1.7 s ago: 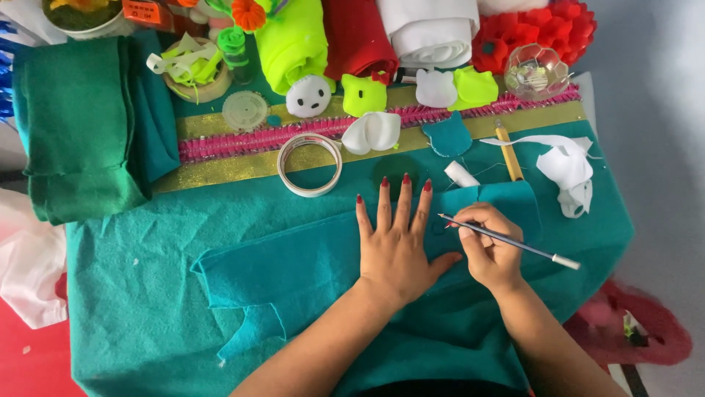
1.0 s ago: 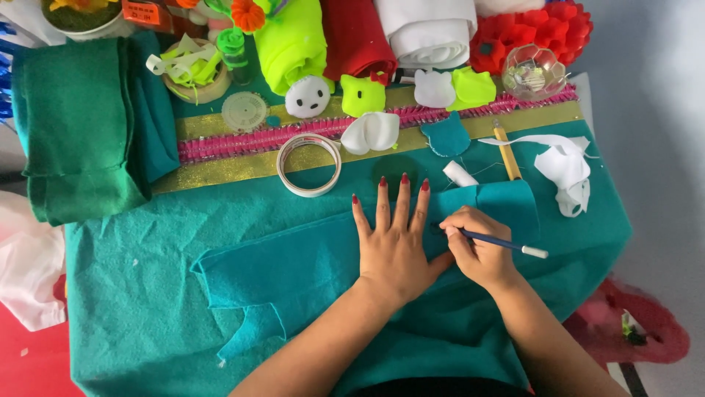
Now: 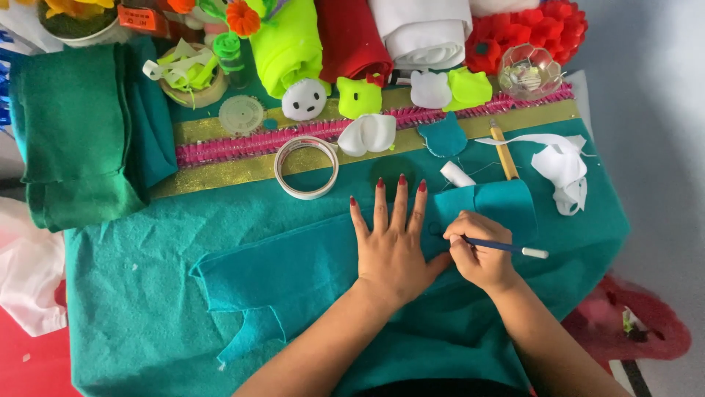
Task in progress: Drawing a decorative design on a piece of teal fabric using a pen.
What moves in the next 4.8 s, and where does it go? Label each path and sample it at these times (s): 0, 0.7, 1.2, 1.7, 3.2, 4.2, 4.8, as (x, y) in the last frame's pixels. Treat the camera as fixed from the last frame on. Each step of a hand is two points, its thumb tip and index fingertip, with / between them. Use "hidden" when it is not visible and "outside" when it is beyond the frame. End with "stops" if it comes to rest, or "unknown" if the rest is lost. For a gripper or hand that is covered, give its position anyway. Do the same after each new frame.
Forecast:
blue pen with white end: (497, 245) (490, 242) (501, 243) (491, 247) (515, 235) (525, 177) (525, 177)
left hand: (452, 255)/(424, 186) (449, 254)/(424, 186) (452, 256)/(423, 187) (450, 254)/(424, 187) (455, 256)/(416, 186) (442, 245)/(419, 198) (408, 235)/(366, 209)
right hand: (454, 228)/(443, 242) (448, 223)/(437, 232) (460, 222)/(449, 232) (449, 230)/(438, 240) (482, 211)/(467, 207) (560, 188)/(559, 196) (479, 236)/(506, 239)

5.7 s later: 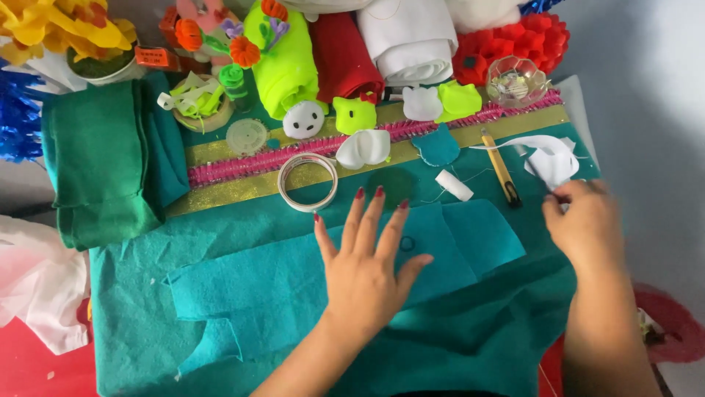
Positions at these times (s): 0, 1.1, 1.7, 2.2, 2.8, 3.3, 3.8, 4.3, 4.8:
blue pen with white end: (548, 184) (449, 206) (439, 218) (439, 225) (440, 222) (442, 221) (441, 222) (459, 215) (448, 229)
left hand: (428, 253)/(401, 205) (413, 276)/(394, 220) (422, 308)/(422, 251) (418, 323)/(423, 251) (415, 317)/(423, 251) stops
right hand: (550, 198)/(559, 192) (419, 226)/(411, 225) (411, 235)/(404, 238) (408, 237)/(398, 230) (412, 233)/(407, 235) (412, 235)/(404, 238) (410, 230)/(401, 229) (421, 228)/(413, 229) (415, 235)/(408, 231)

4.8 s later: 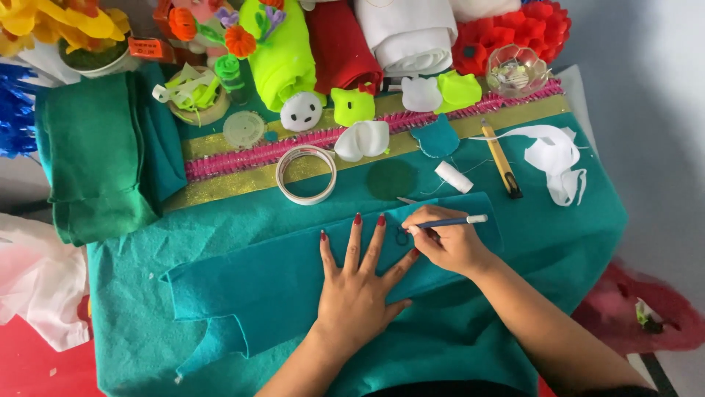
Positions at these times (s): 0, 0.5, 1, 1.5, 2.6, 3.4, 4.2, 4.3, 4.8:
blue pen with white end: (445, 223) (447, 223) (478, 205) (450, 218) (450, 225) (458, 228) (477, 222) (465, 221) (463, 242)
right hand: (411, 230)/(405, 226) (417, 228)/(412, 224) (437, 214)/(428, 214) (416, 227)/(408, 227) (417, 232)/(411, 230) (423, 234)/(416, 229) (429, 231)/(423, 226) (424, 237)/(419, 235) (415, 238)/(419, 238)

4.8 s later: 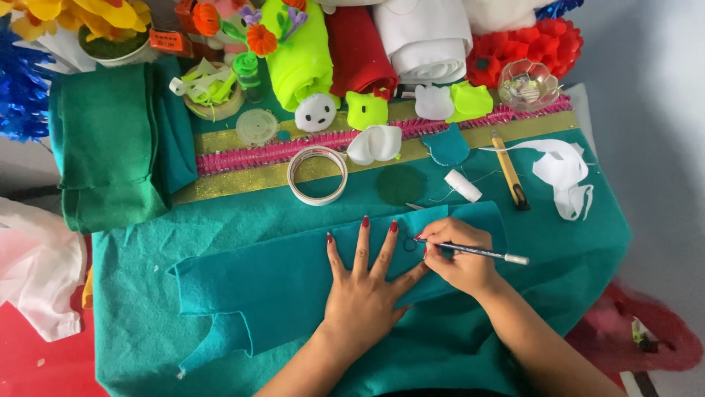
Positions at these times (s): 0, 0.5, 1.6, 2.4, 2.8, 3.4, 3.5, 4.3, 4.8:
blue pen with white end: (471, 250) (467, 248) (500, 232) (467, 247) (457, 252) (462, 242) stops
left hand: (416, 314)/(434, 257) (418, 314)/(435, 257) (417, 311)/(432, 259) (414, 294)/(437, 262) stops
right hand: (423, 243)/(427, 244) (423, 238)/(426, 237) (463, 223)/(463, 217) (430, 247)/(424, 252) (423, 250)/(415, 250) (427, 246)/(422, 256) (427, 245)/(423, 254) (428, 245)/(423, 251) (425, 251)/(421, 260)

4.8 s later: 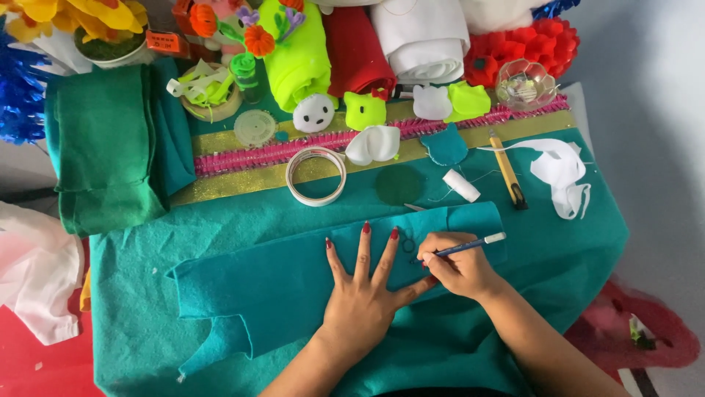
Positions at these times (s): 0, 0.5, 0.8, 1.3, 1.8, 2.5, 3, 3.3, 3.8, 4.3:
blue pen with white end: (460, 248) (473, 239) (469, 246) (463, 242) (470, 235) (467, 232) (467, 235) (464, 239) (459, 237) (461, 231)
right hand: (424, 252)/(420, 261) (435, 244)/(426, 247) (432, 245)/(425, 251) (430, 248)/(427, 260) (434, 239)/(427, 248) (432, 240)/(427, 250) (430, 241)/(425, 251) (426, 241)/(423, 252) (426, 248)/(425, 258) (428, 240)/(428, 252)

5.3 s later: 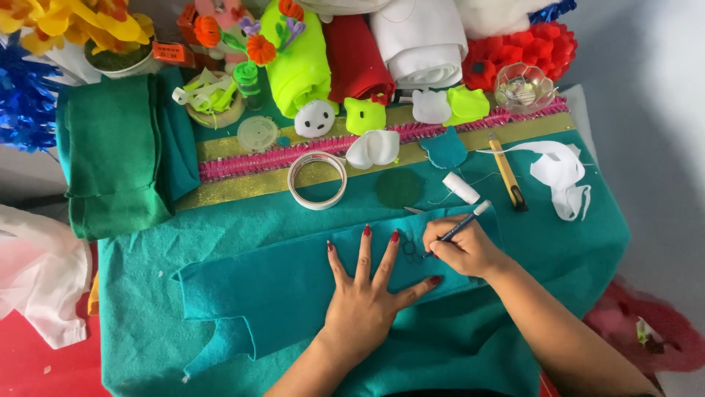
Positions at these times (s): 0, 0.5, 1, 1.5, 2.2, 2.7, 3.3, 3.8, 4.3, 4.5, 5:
blue pen with white end: (457, 229) (460, 225) (461, 231) (457, 227) (489, 215) (471, 237) (468, 244) (466, 243) (479, 238) (472, 245) (473, 248)
right hand: (428, 242)/(429, 253) (427, 236)/(427, 247) (427, 240)/(426, 250) (429, 239)/(431, 253) (454, 217)/(438, 217) (434, 244)/(426, 244) (433, 249)/(428, 250) (431, 253)/(425, 253) (440, 241)/(433, 238) stops

